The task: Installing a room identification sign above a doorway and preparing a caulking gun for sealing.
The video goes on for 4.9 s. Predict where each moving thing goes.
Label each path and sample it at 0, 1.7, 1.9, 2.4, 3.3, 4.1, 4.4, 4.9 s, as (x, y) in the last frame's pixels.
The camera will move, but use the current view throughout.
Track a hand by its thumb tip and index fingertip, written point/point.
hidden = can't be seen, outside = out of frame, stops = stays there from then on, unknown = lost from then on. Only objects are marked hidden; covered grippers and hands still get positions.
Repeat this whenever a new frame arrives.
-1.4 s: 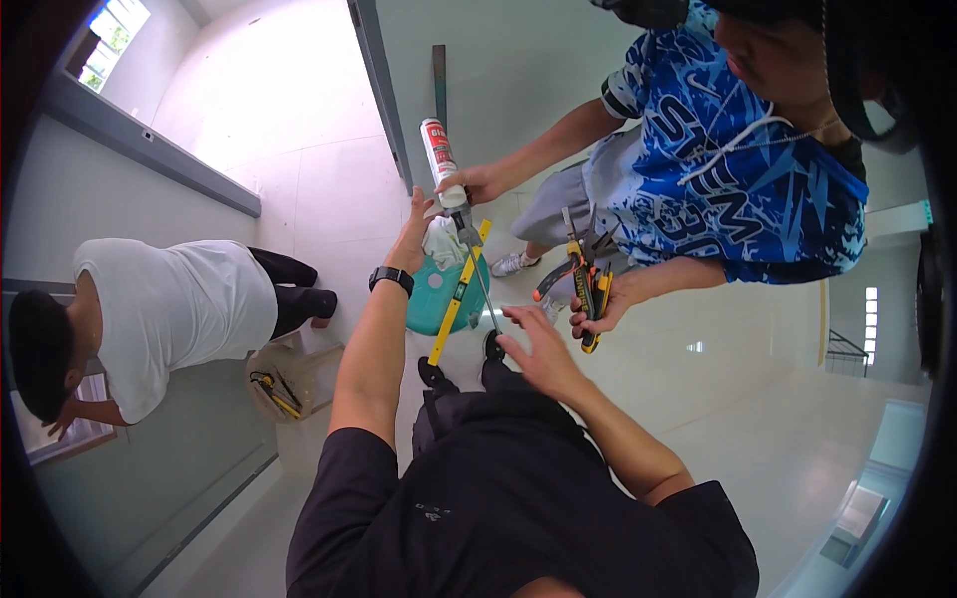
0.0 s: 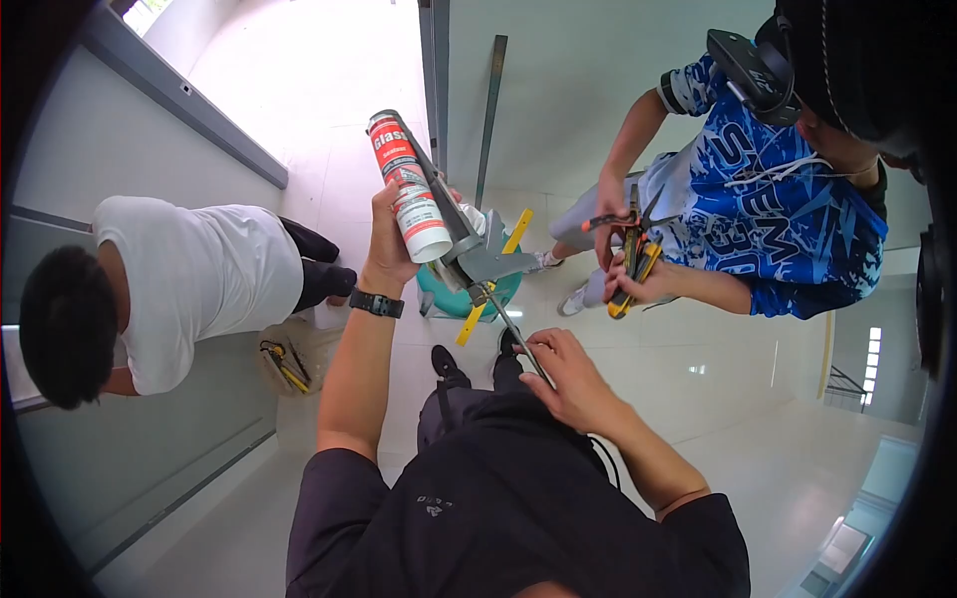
red and white sealant cartridge: (408, 190) (404, 302) (397, 280) (446, 257) (620, 290) (610, 306) (606, 309) (554, 311)
grey metal caulking gun: (470, 269) (474, 318) (467, 316) (505, 313) (668, 361) (654, 382) (651, 382) (613, 353)
crumpled white rag: (470, 221) (422, 355) (429, 346) (466, 327) (620, 354) (601, 363) (604, 369) (577, 367)
left hand: (392, 179)/(441, 179) (386, 266)/(424, 271) (378, 263)/(405, 267) (438, 238)/(457, 247) (635, 294)/(619, 281) (611, 287)/(599, 274) (610, 293)/(606, 280) (548, 284)/(558, 293)
right hand: (528, 381)/(527, 349) (521, 356)/(508, 317) (508, 355)/(494, 310) (528, 358)/(529, 307) (679, 387)/(686, 347) (669, 403)/(676, 365) (666, 405)/(668, 367) (646, 393)/(642, 346)

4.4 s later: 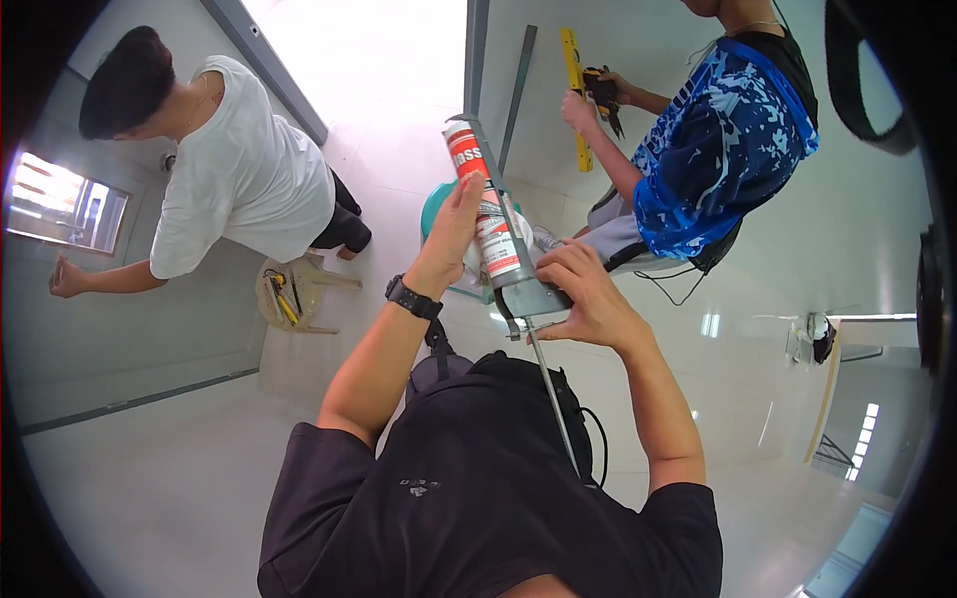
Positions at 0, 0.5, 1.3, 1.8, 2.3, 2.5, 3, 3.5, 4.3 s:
red and white sealant cartridge: (483, 202) (453, 213) (414, 205) (433, 246) (484, 258) (496, 249) (603, 202) (503, 215) (445, 282)
grey metal caulking gun: (520, 295) (496, 264) (468, 245) (491, 283) (534, 303) (545, 294) (656, 254) (569, 245) (499, 295)
crumpled white rag: (474, 266) (466, 279) (447, 260) (458, 298) (498, 318) (503, 308) (475, 311) (392, 372) (391, 362)
left hand: (476, 174)/(497, 185) (447, 182)/(464, 203) (405, 180)/(424, 195) (422, 219)/(440, 235) (471, 227)/(491, 250) (480, 224)/(505, 248) (464, 255)/(476, 266) (376, 335)/(380, 337) (381, 331)/(369, 319)
right hand: (539, 335)/(541, 279) (522, 318)/(522, 258) (695, 335)/(665, 267) (627, 338)/(596, 290) (541, 332)/(544, 290) (542, 323)/(544, 296) (629, 280)/(625, 263) (556, 281)/(546, 266) (503, 333)/(504, 319)

